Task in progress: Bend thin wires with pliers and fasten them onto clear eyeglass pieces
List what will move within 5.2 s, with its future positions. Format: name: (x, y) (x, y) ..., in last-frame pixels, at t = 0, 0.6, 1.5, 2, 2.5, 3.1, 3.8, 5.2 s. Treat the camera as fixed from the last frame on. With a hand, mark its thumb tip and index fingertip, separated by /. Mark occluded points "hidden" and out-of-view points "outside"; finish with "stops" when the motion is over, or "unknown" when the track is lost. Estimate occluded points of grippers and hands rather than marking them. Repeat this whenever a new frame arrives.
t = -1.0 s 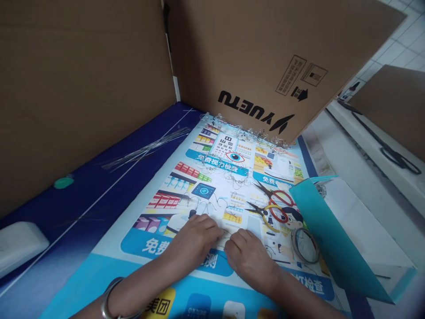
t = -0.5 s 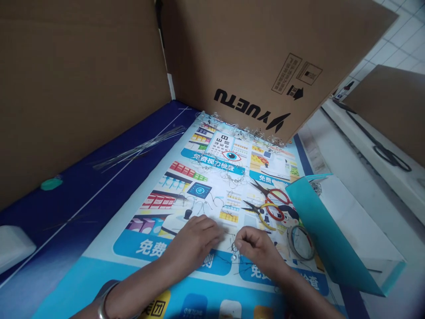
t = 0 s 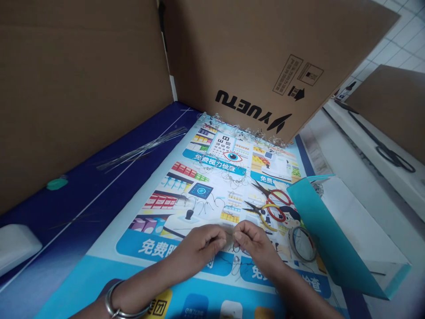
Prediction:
thin bent wire: (232, 241) (235, 256) (237, 252) (237, 252) (237, 252) (235, 253) (226, 244) (222, 239)
left hand: (223, 239)/(221, 250) (210, 216)/(213, 219) (211, 216)/(212, 217) (209, 229)/(215, 224) (216, 242)/(221, 243) (219, 253)/(228, 252) (223, 240)/(223, 247) (219, 237)/(215, 247)
right hand: (237, 233)/(237, 241) (240, 266)/(237, 265) (361, 228)/(362, 230) (280, 256)/(272, 246) (272, 275)/(265, 265) (242, 266)/(240, 267) (231, 249)/(232, 253) (224, 244)/(228, 246)

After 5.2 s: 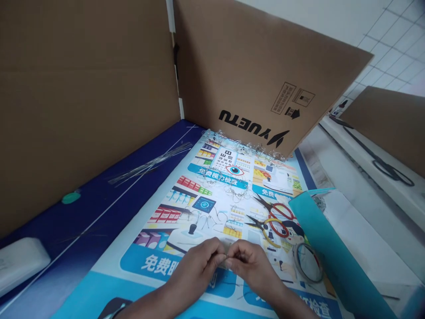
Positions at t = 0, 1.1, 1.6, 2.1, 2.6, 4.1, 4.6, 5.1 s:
yellow-handled pliers: (265, 228) (265, 228) (265, 228) (265, 228) (265, 228) (270, 230) (288, 198) (276, 194)
red-handled scissors: (274, 209) (274, 209) (274, 209) (274, 209) (274, 209) (274, 210) (291, 196) (281, 192)
thin bent wire: (224, 255) (231, 228) (231, 225) (231, 205) hidden hidden hidden hidden
left hand: (222, 253)/(218, 263) (217, 238)/(219, 239) (218, 237)/(219, 240) (216, 236)/(217, 241) (220, 241)/(220, 247) (223, 244)/(221, 252) (224, 246)/(221, 253) (224, 245)/(221, 255)
right hand: (227, 261)/(230, 263) (247, 227)/(246, 232) (244, 222)/(243, 226) (241, 210)/(239, 211) (302, 254)/(298, 257) (277, 226)/(277, 223) (290, 202)/(287, 203) unknown

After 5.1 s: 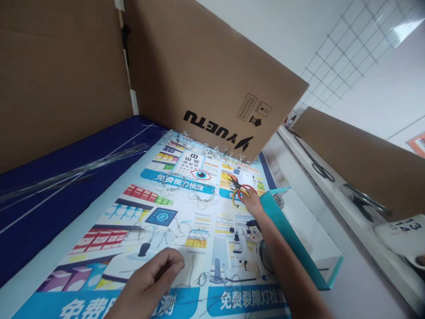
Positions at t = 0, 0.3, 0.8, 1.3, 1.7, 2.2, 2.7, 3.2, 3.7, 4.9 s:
coil of thin wire: (266, 256) (266, 256) (262, 251) (271, 251) (268, 247) stops
left hand: (184, 260)/(180, 272) (182, 266)/(181, 268) (182, 267)/(179, 268) (182, 268)/(179, 271) (181, 271)/(179, 269) (180, 269)/(179, 269) (191, 318)/(206, 310) outside (185, 301)/(190, 290) (178, 272)/(183, 274)

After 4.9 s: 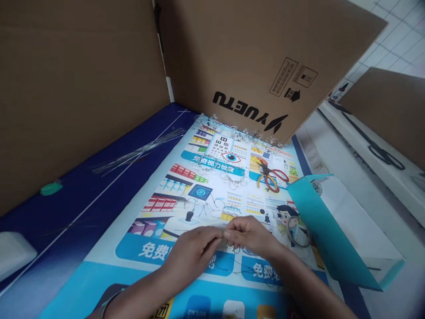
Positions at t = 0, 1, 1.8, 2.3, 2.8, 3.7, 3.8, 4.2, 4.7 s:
left hand: (217, 239)/(222, 242) (210, 231)/(212, 235) (214, 227)/(215, 235) (209, 218)/(208, 223) (210, 220)/(208, 224) (212, 225)/(213, 232) (211, 223)/(213, 231) (213, 224)/(214, 234) (210, 219)/(209, 227)
right hand: (226, 234)/(227, 241) (222, 230)/(222, 236) (226, 223)/(227, 231) (216, 283)/(216, 246) (250, 259)/(248, 260) (220, 229)/(220, 230) (217, 225)/(218, 231) (219, 224)/(219, 229) (223, 224)/(221, 227)

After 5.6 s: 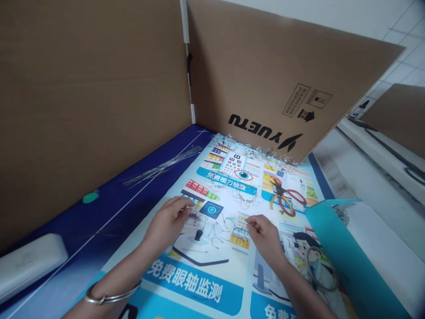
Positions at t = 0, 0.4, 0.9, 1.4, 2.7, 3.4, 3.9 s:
left hand: (189, 208)/(194, 206) (192, 214)/(199, 216) (193, 216)/(203, 212) (197, 219)/(202, 221) (194, 220)/(211, 212) (203, 228)/(221, 218) (210, 233)/(223, 219)
right hand: (252, 224)/(247, 222) (248, 231)/(242, 230) (245, 232)/(244, 235) (244, 236)/(239, 231) (237, 231)/(230, 219) (221, 243)/(218, 224) (219, 249)/(218, 224)

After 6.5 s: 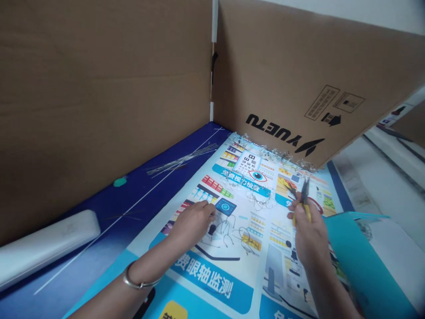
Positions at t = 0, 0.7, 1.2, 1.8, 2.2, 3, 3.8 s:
yellow-handled pliers: (304, 200) (269, 221) (279, 215) (270, 205) (272, 206) (277, 213) (272, 216)
clear eyeglass piece with wire: (216, 218) (229, 224) (270, 211) (260, 200) (262, 202) (269, 207) (264, 202)
left hand: (213, 214)/(212, 219) (221, 222)/(221, 224) (268, 208)/(271, 210) (261, 190)/(260, 196) (261, 193)/(261, 198) (269, 204)/(271, 202) (263, 195)/(264, 201)
right hand: (298, 207)/(296, 198) (263, 224)/(261, 223) (274, 216)/(272, 217) (266, 204)/(263, 205) (270, 207)/(265, 211) (273, 213)/(270, 212) (269, 216)/(266, 207)

